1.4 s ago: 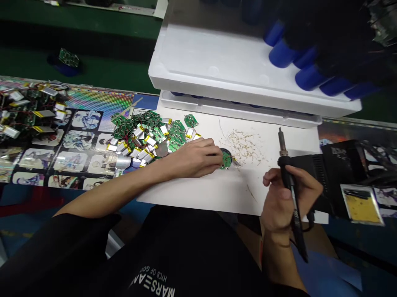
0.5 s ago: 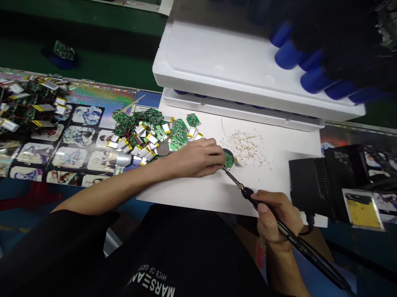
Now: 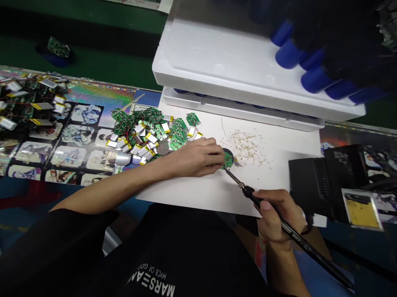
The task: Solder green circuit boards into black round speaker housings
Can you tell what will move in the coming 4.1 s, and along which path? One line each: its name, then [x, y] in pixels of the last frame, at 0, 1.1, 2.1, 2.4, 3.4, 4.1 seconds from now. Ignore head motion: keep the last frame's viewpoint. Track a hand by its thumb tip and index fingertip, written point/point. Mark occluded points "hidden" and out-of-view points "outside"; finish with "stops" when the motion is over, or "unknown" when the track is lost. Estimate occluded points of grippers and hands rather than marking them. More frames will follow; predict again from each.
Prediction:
left hand: [222, 164]/[220, 166] [221, 164]/[220, 167] [201, 178]/[199, 170] [140, 112]/[125, 101] [284, 64]/[301, 37] [223, 182]/[229, 172]
right hand: [262, 199]/[253, 195] [292, 180]/[297, 174] [262, 159]/[263, 155] [270, 161]/[269, 158] [268, 163]/[272, 158] [278, 167]/[276, 159]

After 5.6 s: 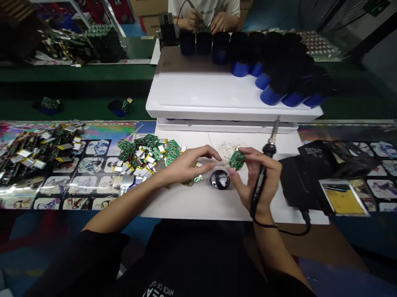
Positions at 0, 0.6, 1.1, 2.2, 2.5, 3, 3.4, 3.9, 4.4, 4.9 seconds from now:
left hand: [217, 169]/[220, 163] [215, 179]/[216, 160] [214, 169]/[205, 164] [213, 171]/[210, 170] [214, 168]/[210, 168] [209, 167]/[207, 169] [207, 170]/[208, 174] stops
right hand: [229, 170]/[248, 158] [235, 178]/[247, 166] [212, 182]/[212, 173] [214, 167]/[220, 161] [214, 166]/[221, 160] [224, 170]/[227, 165] [257, 170]/[260, 161] [249, 177]/[251, 176] [239, 178]/[241, 177] [241, 175]/[242, 176]

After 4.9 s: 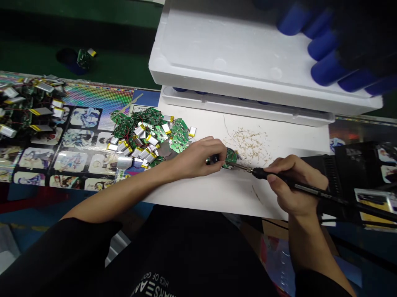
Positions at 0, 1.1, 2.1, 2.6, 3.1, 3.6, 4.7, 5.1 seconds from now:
left hand: [221, 160]/[222, 166] [225, 162]/[225, 163] [228, 161]/[228, 163] [229, 165]/[229, 166] stops
right hand: [264, 172]/[265, 173] [229, 171]/[239, 160] [234, 168]/[240, 158] [235, 169]/[241, 158] [284, 205]/[284, 195] [266, 203]/[264, 195] unknown

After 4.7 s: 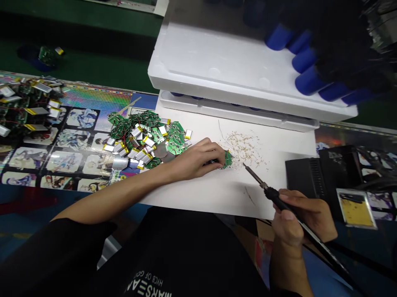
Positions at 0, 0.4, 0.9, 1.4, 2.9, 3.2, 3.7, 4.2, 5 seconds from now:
left hand: [223, 166]/[222, 168] [222, 166]/[221, 168] [214, 179]/[216, 173] [111, 64]/[85, 49] [225, 190]/[222, 178] [214, 178]/[215, 167] [177, 147]/[175, 146] [245, 156]/[222, 146] [225, 165]/[234, 154]

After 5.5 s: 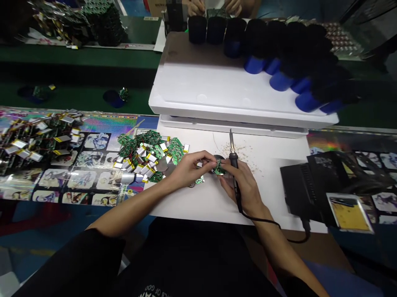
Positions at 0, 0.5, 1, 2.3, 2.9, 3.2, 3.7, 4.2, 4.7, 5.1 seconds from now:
right hand: [221, 177]/[220, 166] [221, 172]/[223, 163] [221, 166]/[228, 160] [259, 174]/[260, 172] [247, 180]/[248, 176] [246, 180]/[247, 176] [251, 179]/[253, 176] [264, 177]/[259, 160] [219, 176]/[224, 165] [226, 174]/[228, 165]

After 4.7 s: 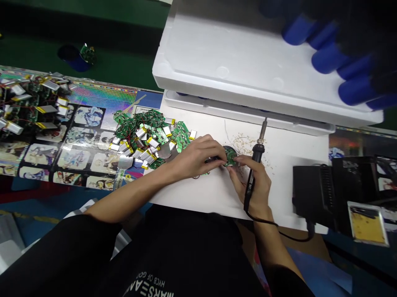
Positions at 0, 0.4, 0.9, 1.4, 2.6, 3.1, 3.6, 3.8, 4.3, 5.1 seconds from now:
right hand: [228, 170]/[237, 159] [237, 170]/[241, 160] [298, 193]/[309, 189] [272, 206]/[277, 204] [252, 198]/[255, 199] [252, 199]/[254, 199] [251, 199]/[252, 199] [253, 200]/[254, 201] [254, 199]/[255, 201] [286, 186]/[290, 183]

